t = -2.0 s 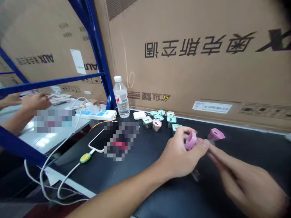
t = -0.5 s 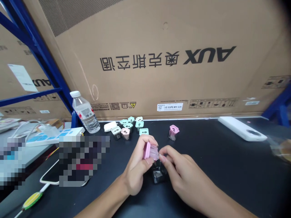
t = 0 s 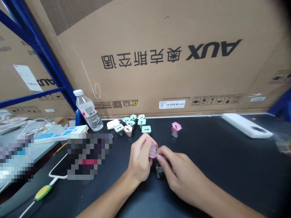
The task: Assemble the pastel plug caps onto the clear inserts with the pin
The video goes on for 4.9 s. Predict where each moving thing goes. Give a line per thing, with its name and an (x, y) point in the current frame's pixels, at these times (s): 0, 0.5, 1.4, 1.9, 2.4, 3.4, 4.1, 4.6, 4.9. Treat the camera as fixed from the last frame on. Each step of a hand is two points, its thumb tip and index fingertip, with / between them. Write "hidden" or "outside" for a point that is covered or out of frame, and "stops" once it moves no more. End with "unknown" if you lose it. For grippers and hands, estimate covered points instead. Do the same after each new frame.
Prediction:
pink square cap: (151, 151) (151, 154) (144, 148) (147, 149) (150, 146) (162, 161) (163, 163) (162, 162) (162, 167)
clear plastic insert: (154, 153) (153, 152) (166, 148) (171, 160) (168, 170) hidden hidden hidden hidden
thin metal pin: hidden hidden (171, 137) (172, 146) (168, 152) (181, 132) (179, 133) stops
left hand: (151, 137)/(156, 149) (152, 134)/(156, 149) (143, 129)/(155, 144) (146, 131)/(155, 141) (150, 138)/(153, 137) (178, 176)/(169, 165) (167, 152)/(162, 165) (161, 152)/(159, 163) (159, 155)/(162, 149)
right hand: (160, 158)/(158, 166) (169, 165)/(153, 149) (168, 145)/(176, 158) (169, 158)/(181, 170) (167, 162)/(180, 174) (174, 136)/(184, 152) (173, 138)/(183, 153) stops

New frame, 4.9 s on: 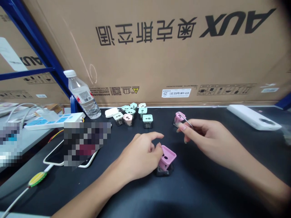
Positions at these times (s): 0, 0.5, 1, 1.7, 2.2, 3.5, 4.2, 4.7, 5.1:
pink square cap: (167, 157) (166, 157) (169, 156) (164, 154) (179, 125) stops
smoky transparent base: (164, 170) (164, 170) (162, 163) (160, 163) (176, 132) stops
thin metal pin: (186, 121) (173, 143) (170, 149) (167, 158) hidden (165, 145) (162, 144) hidden hidden
mint square cap: (148, 118) (148, 118) (148, 118) (148, 118) (149, 118) (156, 146) (155, 144) (156, 148) (156, 145)
smoky transparent base: (148, 125) (148, 125) (148, 125) (148, 125) (147, 125) (165, 150) hidden hidden hidden
left hand: (162, 145)/(165, 138) (164, 194)/(160, 155) (164, 175)/(161, 162) (165, 177)/(156, 158) (149, 129)/(149, 120) (170, 159)/(155, 141) (167, 151)/(154, 143) (171, 158)/(154, 144) (170, 153)/(154, 143)
right hand: (178, 127)/(188, 142) (165, 161)/(172, 156) (171, 158)/(167, 153) (169, 164)/(159, 162) (180, 128)/(179, 121) (166, 153)/(157, 142) (159, 158)/(158, 152) (161, 161)/(155, 153) (160, 157)/(156, 150)

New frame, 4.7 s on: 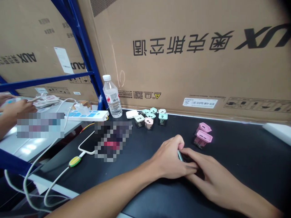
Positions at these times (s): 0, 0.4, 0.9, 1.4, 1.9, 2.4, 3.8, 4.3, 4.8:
thin metal pin: hidden hidden hidden hidden (195, 153) hidden (190, 136) (191, 142) (192, 142)
mint square cap: (180, 156) (179, 153) (179, 154) (179, 149) (180, 140) (171, 134) (168, 127) (179, 132) (181, 134)
left hand: (199, 170)/(179, 151) (197, 164)/(179, 151) (198, 172)/(179, 149) (198, 166)/(183, 145) (188, 145)/(184, 135) (174, 123)/(175, 127) (181, 130)/(172, 121) (189, 148)/(186, 134) (190, 151)/(187, 136)
right hand: (186, 171)/(179, 161) (184, 166)/(180, 158) (186, 163)/(179, 155) (185, 160)/(182, 150) (186, 156)/(185, 146) unknown

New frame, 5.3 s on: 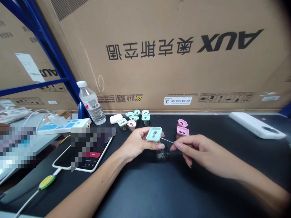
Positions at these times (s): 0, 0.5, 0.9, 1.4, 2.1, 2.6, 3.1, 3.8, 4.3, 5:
mint square cap: (154, 134) (155, 135) (154, 135) (156, 134) (158, 136) (159, 139) (157, 136) (158, 137) (158, 133) (159, 134)
left hand: (165, 148)/(163, 135) (165, 149)/(161, 130) (165, 149)/(158, 134) (165, 148)/(162, 134) (167, 149)/(163, 138) (167, 152)/(165, 139) (166, 151)/(163, 136) (165, 151)/(163, 136) (163, 139)/(162, 127) (162, 137)/(163, 127)
right hand: (174, 144)/(176, 157) (175, 143)/(173, 156) (175, 144)/(179, 159) (178, 148)/(177, 158) (179, 146)/(181, 150) (179, 145)/(183, 149) (177, 146)/(177, 145) (179, 148)/(180, 151) (178, 146)/(183, 157) (176, 148)/(184, 162)

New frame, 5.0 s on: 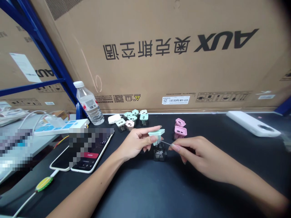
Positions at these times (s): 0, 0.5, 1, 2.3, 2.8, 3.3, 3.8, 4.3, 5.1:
thin metal pin: (166, 143) (168, 149) (167, 145) (166, 145) (169, 139) (165, 137) hidden hidden hidden
mint square cap: (156, 134) (161, 140) (158, 136) (159, 137) (157, 135) (157, 137) (163, 143) (166, 141) (165, 143)
clear plastic insert: (156, 140) hidden hidden hidden (156, 141) (156, 140) (156, 137) (159, 134) (158, 133)
left hand: (160, 137)/(160, 127) (164, 149)/(164, 133) (163, 144)/(162, 130) (163, 142)/(162, 133) (160, 136)/(161, 130) (155, 130)/(160, 127) (164, 143)/(167, 132) (166, 140)/(164, 119) (165, 139)/(160, 125)
right hand: (173, 147)/(181, 161) (174, 151)/(174, 168) (173, 149)/(180, 158) (173, 149)/(177, 150) (176, 146)/(176, 150) (174, 143)/(169, 146) (172, 147)/(177, 160) (171, 148)/(174, 161) (170, 148)/(175, 166)

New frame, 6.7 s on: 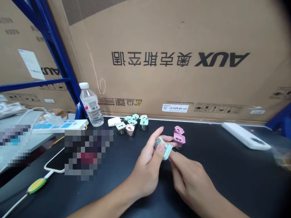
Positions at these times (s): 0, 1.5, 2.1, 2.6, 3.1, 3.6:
mint square cap: (165, 149) (165, 144) (160, 141) (174, 149) (165, 153) (166, 154)
clear plastic insert: (159, 144) (157, 139) (154, 137) (155, 137) (153, 147) hidden
left hand: (163, 143)/(164, 129) (158, 139)/(156, 138) (159, 139)/(153, 142) (158, 135)/(153, 141) (160, 145)/(153, 152) (160, 150)/(159, 153)
right hand: (174, 162)/(164, 162) (172, 150)/(175, 163) (171, 155)/(169, 138) (177, 156)/(173, 144) (161, 161)/(158, 150) (159, 160)/(160, 155)

